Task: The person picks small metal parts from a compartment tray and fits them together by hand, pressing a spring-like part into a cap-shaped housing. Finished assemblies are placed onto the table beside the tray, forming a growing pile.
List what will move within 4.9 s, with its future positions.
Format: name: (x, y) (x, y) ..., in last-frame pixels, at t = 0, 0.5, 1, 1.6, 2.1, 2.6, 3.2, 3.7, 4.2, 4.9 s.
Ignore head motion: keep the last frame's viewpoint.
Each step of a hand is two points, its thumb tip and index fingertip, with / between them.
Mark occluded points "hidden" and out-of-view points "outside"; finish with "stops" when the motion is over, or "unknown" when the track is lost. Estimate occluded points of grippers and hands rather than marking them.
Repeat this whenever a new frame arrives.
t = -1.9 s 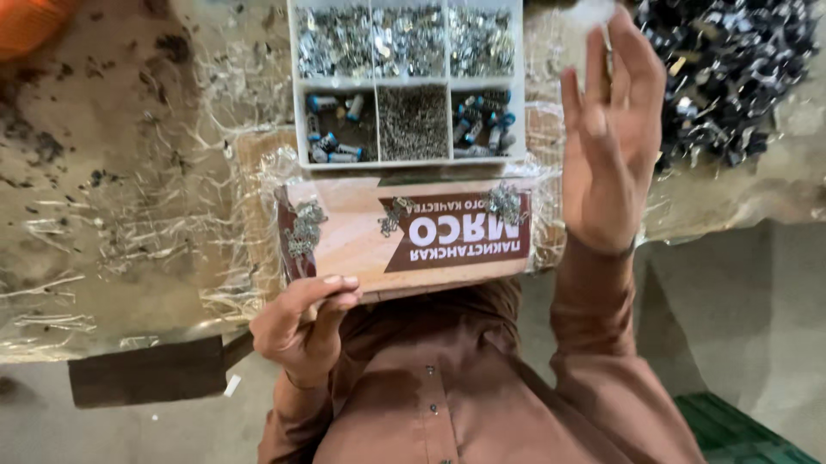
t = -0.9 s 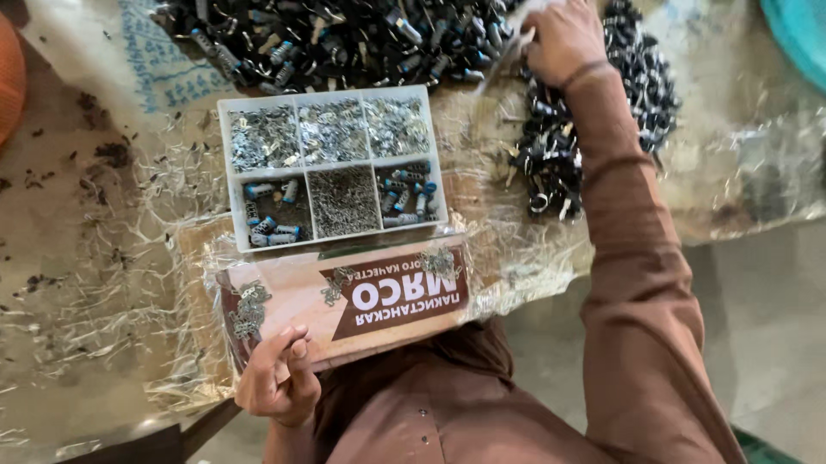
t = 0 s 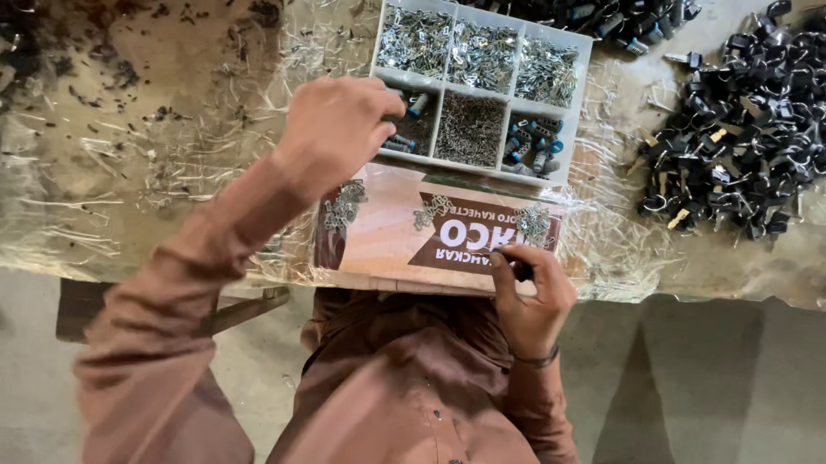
black-headed keys on a ring: (519, 269) (491, 261) stops
grey lock cylinder with blue cap: hidden (381, 121) (488, 233) (455, 140) (459, 140) (462, 144) (465, 147) (464, 150) (463, 150) (459, 139)
left hand: (394, 129)/(400, 114) (396, 119)/(396, 120) (477, 243)/(487, 204) (453, 159)/(450, 114) (454, 164)/(455, 116) (458, 160)/(460, 119) (456, 168)/(459, 123) (457, 168)/(461, 126) (462, 174)/(458, 125) (458, 163)/(458, 115)
right hand: (496, 257)/(509, 251) (513, 281)/(526, 275) (501, 234)/(503, 227) (480, 121)/(494, 114) (477, 141)/(479, 142) (475, 146)/(477, 140) (483, 151)/(475, 153) (476, 149)/(476, 152) (484, 157)/(477, 161) (471, 132)/(478, 127)

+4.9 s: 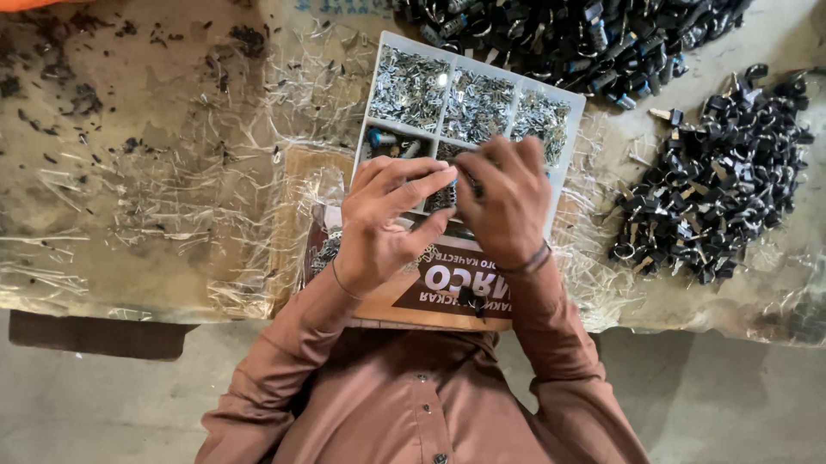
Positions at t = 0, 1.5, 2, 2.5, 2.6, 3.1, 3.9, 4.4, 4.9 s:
right hand: (460, 170)/(467, 165) (464, 197)/(469, 189) (466, 202)/(464, 195) (495, 183)/(508, 174) (462, 179)/(473, 167) (458, 164)/(470, 165) (458, 204)/(460, 192) (464, 207)/(466, 196) (488, 169)/(506, 171)

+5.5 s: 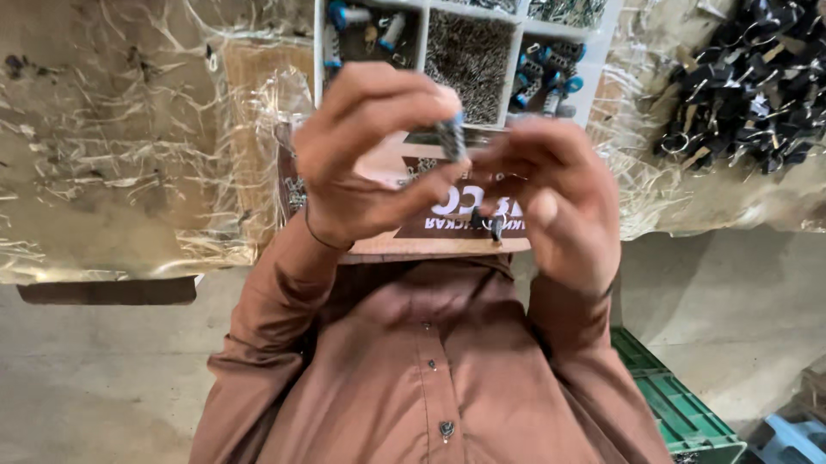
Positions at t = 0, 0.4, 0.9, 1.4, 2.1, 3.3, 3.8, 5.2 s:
grey lock cylinder with blue cap: (452, 135) (363, 208) (427, 286) (433, 284) (461, 287) (456, 290) (381, 280) (386, 291)
left hand: (462, 162)/(441, 98) (389, 231)/(349, 176) (432, 297)/(426, 268) (437, 292)/(433, 265) (456, 298)/(463, 268) (444, 303)/(456, 278) (386, 295)/(371, 262) (388, 311)/(373, 279)
right hand: (541, 202)/(524, 140) (521, 245)/(538, 224) (505, 250)/(539, 225) (499, 250)/(522, 226) (504, 283)/(514, 286) (466, 282)/(474, 266) (396, 254)/(431, 196) (397, 259)/(408, 234)

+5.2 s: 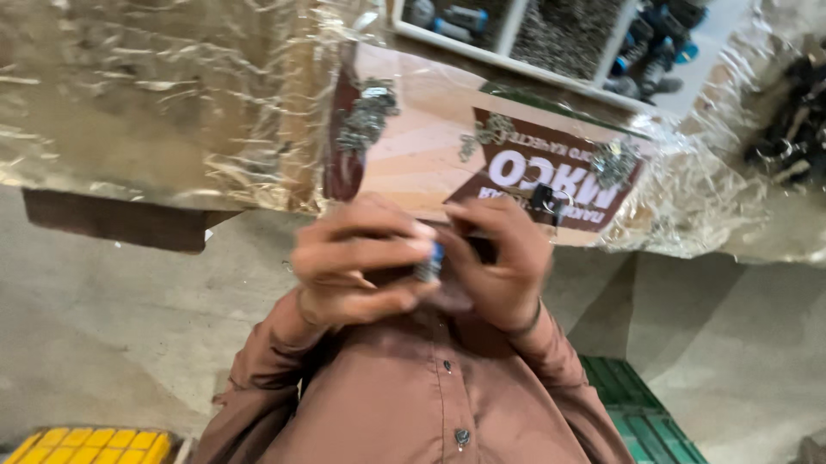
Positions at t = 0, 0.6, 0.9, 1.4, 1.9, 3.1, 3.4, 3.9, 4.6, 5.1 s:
grey lock cylinder with blue cap: (430, 262) (386, 229) (457, 277) (472, 273) (478, 274) (463, 263) (468, 270) (474, 271) (421, 259) (439, 263)
left hand: (426, 286)/(419, 244) (392, 249)/(374, 208) (449, 295)/(452, 253) (466, 294)/(469, 253) (470, 282)/(480, 258) (453, 277)/(461, 247) (458, 282)/(467, 253) (465, 271)/(481, 251) (422, 281)/(411, 240) (441, 280)/(436, 243)
right hand: (439, 234)/(457, 207) (465, 235)/(461, 221) (476, 297)/(474, 286) (493, 276)/(508, 277) (483, 276)/(500, 273) (500, 254)/(506, 254) (484, 264)/(510, 255) (496, 271)/(505, 274) (427, 225)/(471, 167) (461, 233)/(479, 208)

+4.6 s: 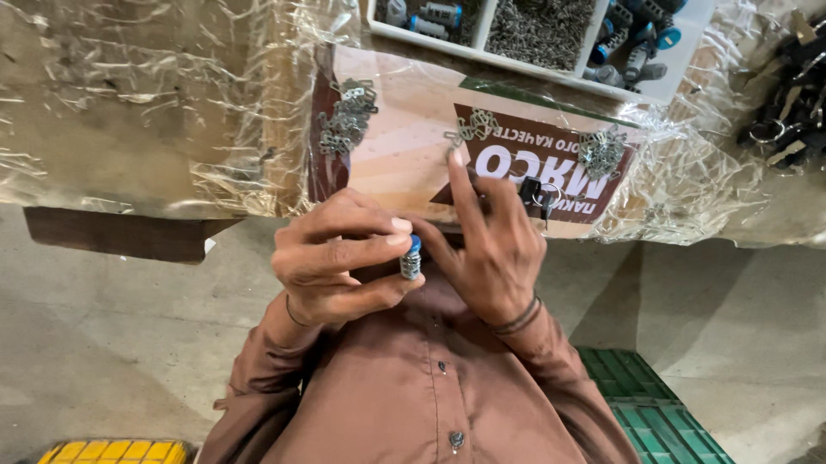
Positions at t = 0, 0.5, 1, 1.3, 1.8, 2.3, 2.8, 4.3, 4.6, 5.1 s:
black-headed keys on a ring: (534, 195) (534, 195) (534, 195) (534, 195) (534, 195) (534, 195) (534, 195) (534, 195) (534, 195) (526, 240)
grey lock cylinder with blue cap: (410, 258) (429, 261) (468, 275) (472, 279) (481, 283) (490, 310) (483, 298) (487, 271) (476, 257) (459, 234)
left hand: (413, 280)/(399, 240) (433, 278)/(423, 242) (461, 291)/(466, 264) (460, 297)/(472, 265) (475, 291)/(489, 266) (483, 327)/(490, 307) (479, 319)/(486, 293) (477, 284)/(489, 254) (461, 266)/(486, 246) (456, 238)/(455, 217)
right hand: (419, 224)/(459, 164) (454, 230)/(470, 204) (484, 254)/(491, 249) (492, 291)/(514, 303) (491, 287)/(490, 288) (531, 270)/(546, 259) (538, 241)/(551, 240) (498, 281)/(508, 253) (483, 277)/(503, 258) (526, 242)/(543, 227)

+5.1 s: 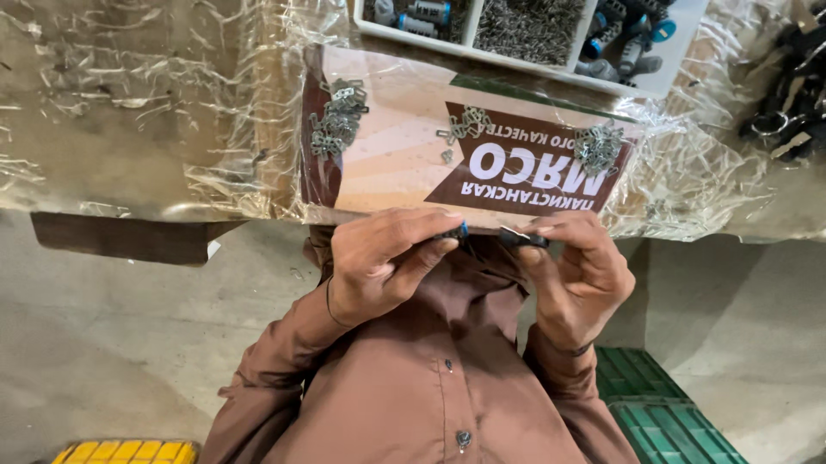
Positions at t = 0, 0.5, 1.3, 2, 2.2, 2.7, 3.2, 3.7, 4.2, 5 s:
black-headed keys on a ring: (521, 238) (484, 240) hidden hidden hidden hidden hidden hidden hidden hidden
left hand: (451, 238)/(449, 217) (449, 254)/(453, 233) (417, 241)/(400, 210) (442, 285)/(451, 269) (421, 258)/(428, 245) (407, 234)/(418, 216) (415, 215)/(419, 201) (437, 225)/(445, 206) (456, 307)/(466, 296) (478, 98)/(475, 58)
right hand: (523, 241)/(540, 225) (479, 241)/(489, 229) (567, 270)/(584, 225) (489, 240)/(495, 228) (491, 232)/(495, 230) (493, 231)/(493, 225) (479, 260)/(484, 248) (475, 260)/(481, 240) (568, 208)/(579, 203) (575, 84)/(590, 67)

